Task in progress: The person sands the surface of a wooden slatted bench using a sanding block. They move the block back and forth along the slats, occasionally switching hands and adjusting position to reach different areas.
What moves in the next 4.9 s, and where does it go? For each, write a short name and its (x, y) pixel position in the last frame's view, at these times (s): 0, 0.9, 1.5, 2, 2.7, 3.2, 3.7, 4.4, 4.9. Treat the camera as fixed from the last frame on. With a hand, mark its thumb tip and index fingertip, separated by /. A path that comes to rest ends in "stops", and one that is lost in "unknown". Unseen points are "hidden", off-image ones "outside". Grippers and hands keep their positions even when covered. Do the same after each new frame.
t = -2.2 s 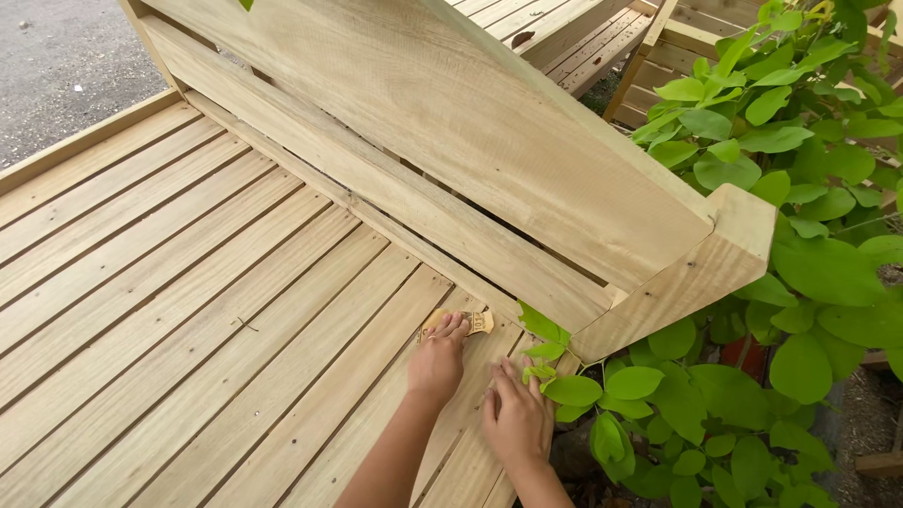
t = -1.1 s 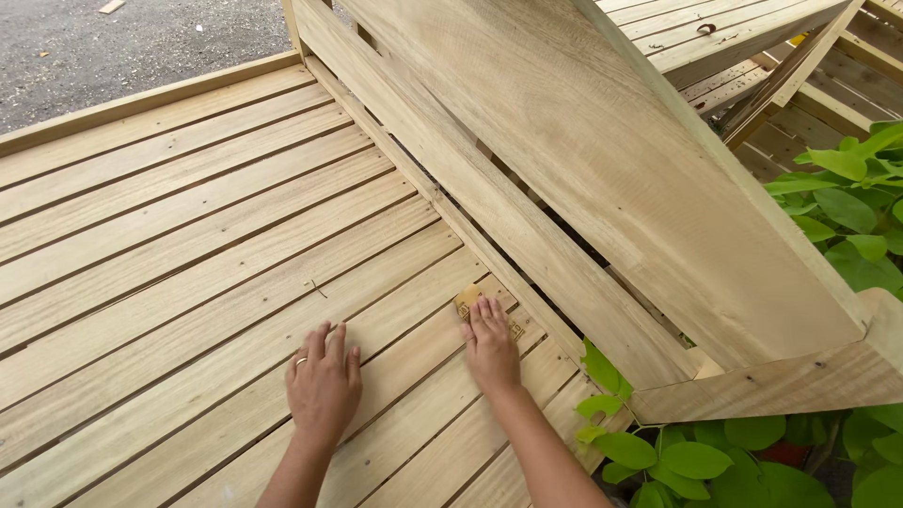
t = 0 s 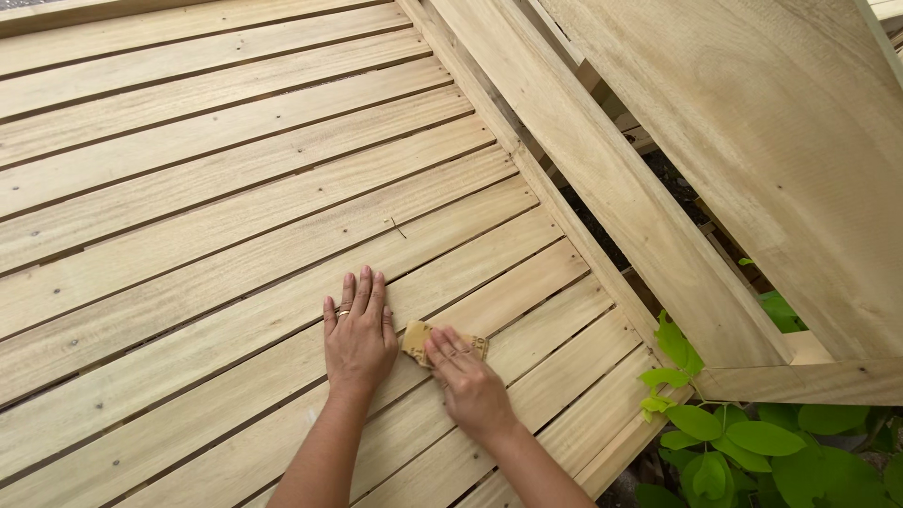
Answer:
folded tan sandpaper with black print: (442, 346) (445, 327) (432, 259) (358, 246) (469, 284) (497, 254) (466, 275) (443, 334) (443, 346)
left hand: (388, 308)/(379, 272) (383, 302)/(367, 267) (370, 305)/(356, 270) (344, 281)/(315, 245) (366, 282)/(342, 241) (410, 282)/(397, 248) (413, 280)/(394, 250) (385, 320)/(362, 286) (380, 341)/(357, 302)
right hand: (442, 358)/(434, 334) (427, 342)/(429, 314) (415, 272)/(419, 254) (359, 253)/(347, 232) (451, 307)/(447, 284) (479, 275)/(485, 254) (468, 290)/(470, 265) (429, 355)/(428, 324) (438, 377)/(431, 345)

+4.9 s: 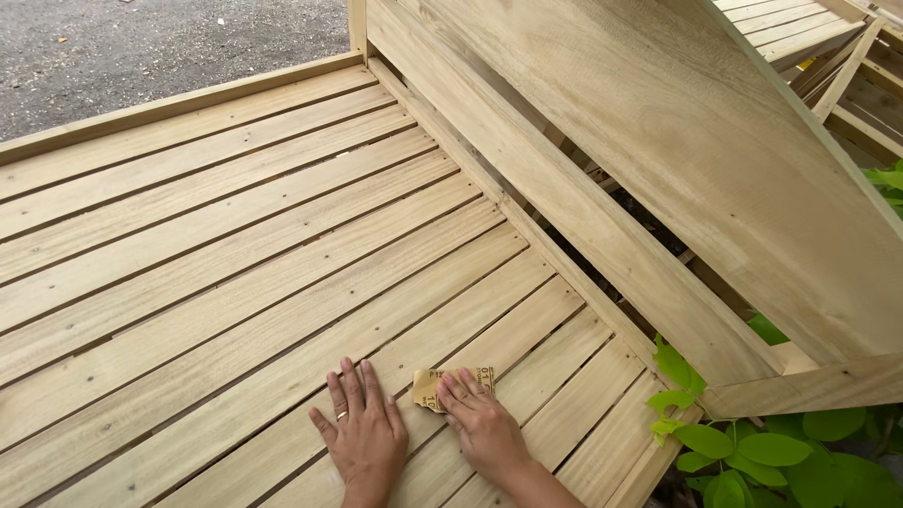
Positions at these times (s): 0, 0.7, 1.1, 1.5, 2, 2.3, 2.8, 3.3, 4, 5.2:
folded tan sandpaper with black print: (451, 388) (405, 323) (437, 373) (499, 322) (554, 312) (543, 315) (543, 347) (559, 349) (561, 324) (549, 355)
left hand: (391, 389)/(366, 354) (386, 391)/(361, 355) (387, 382)/(363, 351) (392, 378)/(371, 348) (443, 381)/(429, 344) (445, 383)/(426, 346) stops
right hand: (450, 420)/(440, 389) (398, 349)/(395, 325) (428, 397)/(421, 369) (487, 343)/(486, 320) (529, 333)/(534, 314) (529, 337)/(525, 315) (542, 375)/(542, 353) (532, 339)/(539, 313) (541, 314)/(547, 296) (535, 338)/(535, 316)

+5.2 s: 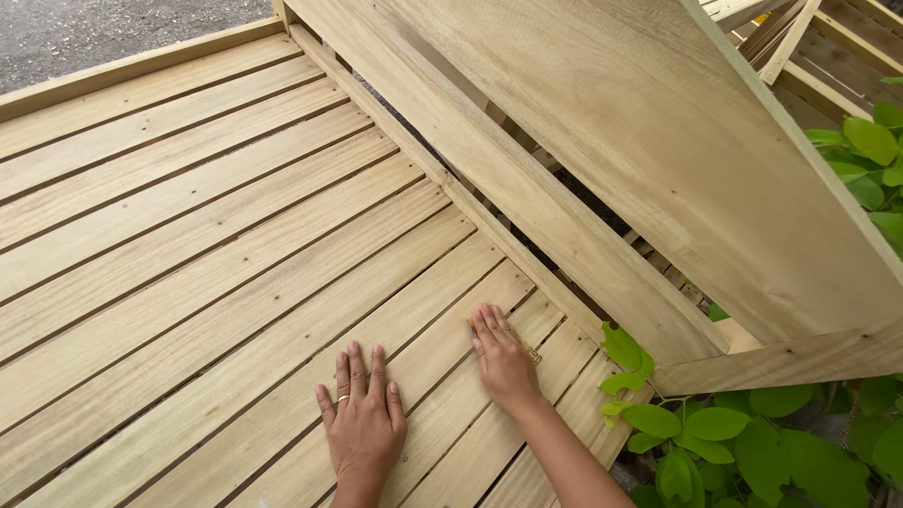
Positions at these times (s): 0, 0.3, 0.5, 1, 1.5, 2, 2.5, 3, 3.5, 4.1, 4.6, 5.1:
folded tan sandpaper with black print: (504, 337) (449, 353) (504, 306) (500, 275) (494, 283) (432, 304) (349, 346) (360, 270) (433, 222) (396, 250) (392, 233) (365, 242)
left hand: (391, 385)/(374, 347) (391, 387)/(375, 349) (370, 376)/(353, 339) (333, 363)/(303, 331) (334, 362)/(306, 328) (336, 357)/(310, 327) (247, 339)/(217, 313) (225, 329)/(193, 305) (225, 326)/(193, 302) (224, 315)/(192, 293) (231, 306)/(198, 284) (225, 318)/(193, 294)
right hand: (488, 321)/(489, 298) (438, 341)/(437, 315) (464, 303)/(467, 280) (469, 266)/(472, 247) (463, 274)/(468, 255) (404, 301)/(405, 278) (318, 354)/(310, 335) (327, 272)/(331, 251) (410, 224)/(420, 198) (377, 252)/(371, 234) (377, 239)/(370, 221) (348, 245)/(341, 231)

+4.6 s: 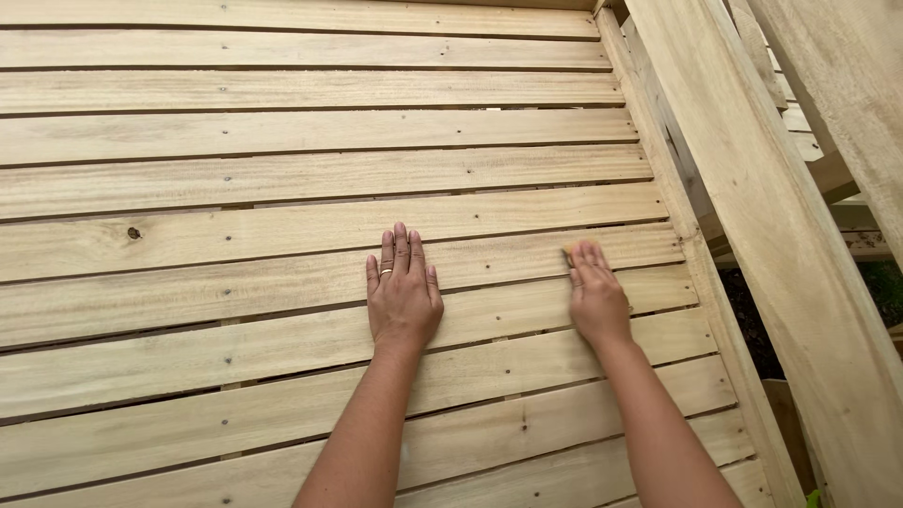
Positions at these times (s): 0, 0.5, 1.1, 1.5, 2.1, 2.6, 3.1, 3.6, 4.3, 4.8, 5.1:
folded tan sandpaper with black print: (593, 272) (562, 267) (656, 261) (658, 267) (566, 279) (592, 272) (631, 272) (557, 272) (575, 257) (561, 258) (645, 228)
left hand: (429, 267)/(411, 231) (420, 275)/(405, 238) (415, 280)/(399, 241) (493, 278)/(478, 239) (494, 280)/(484, 242) (493, 281)/(481, 243) (493, 280)/(482, 242) (496, 275)/(483, 238) (497, 275)/(484, 239) (499, 276)/(487, 241) (433, 240)/(413, 206)
right hand: (576, 271)/(576, 248) (547, 262)/(543, 244) (619, 247)/(622, 234) (623, 255)/(624, 241) (573, 257)/(572, 241) (579, 264)/(568, 247) (596, 263)/(594, 243) (543, 261)/(537, 241) (539, 258)/(532, 247) (547, 253)/(537, 242) (647, 222)/(637, 200)

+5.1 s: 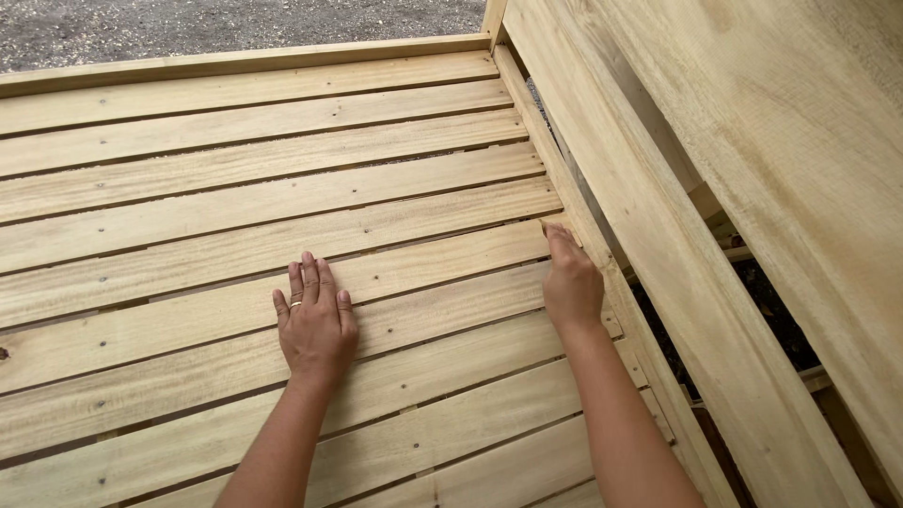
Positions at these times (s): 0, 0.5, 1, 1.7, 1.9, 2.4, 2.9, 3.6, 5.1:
folded tan sandpaper with black print: (567, 250) (540, 248) (563, 245) (412, 281) (396, 276) (393, 272) (404, 302) (419, 296) (411, 239)
left hand: (348, 294)/(326, 261) (344, 300)/(326, 267) (345, 300)/(326, 267) (345, 297)/(328, 264) (318, 292)/(307, 259) (315, 294)/(300, 260) (319, 292)/(303, 258) (319, 291)/(303, 257) (328, 261)/(316, 225)
right hand: (567, 245)/(556, 223) (523, 243)/(512, 227) (536, 235)/(534, 225) (413, 290)/(395, 272) (374, 291)/(354, 274) (383, 295)/(366, 270) (382, 300)/(368, 276) (381, 296)/(381, 274) (384, 256)/(380, 233)

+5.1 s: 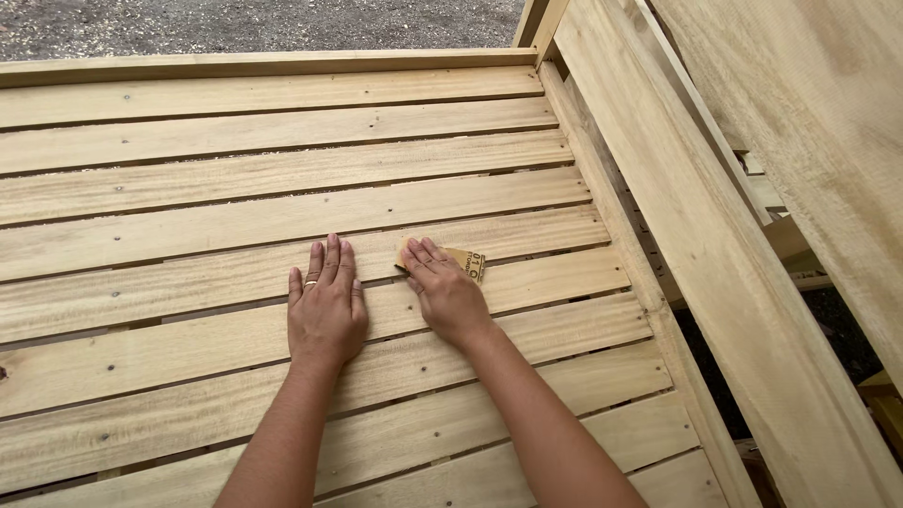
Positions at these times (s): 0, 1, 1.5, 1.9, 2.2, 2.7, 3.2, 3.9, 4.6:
folded tan sandpaper with black print: (442, 262) (420, 269) (403, 271) (419, 262) (421, 277) (428, 247) (443, 261) (574, 237) (574, 305)
left hand: (356, 283)/(344, 243) (355, 276)/(345, 242) (357, 274)/(345, 244) (359, 269)/(341, 235) (358, 266)/(336, 236) (363, 264)/(343, 227) (360, 271)/(345, 239) (390, 281)/(368, 244) (343, 369)/(322, 331)
right hand: (413, 279)/(409, 254) (397, 280)/(392, 254) (381, 273)/(376, 250) (405, 252)/(408, 226) (379, 271)/(385, 245) (403, 261)/(405, 236) (421, 259)/(427, 235) (556, 229)/(561, 211) (543, 291)/(551, 272)

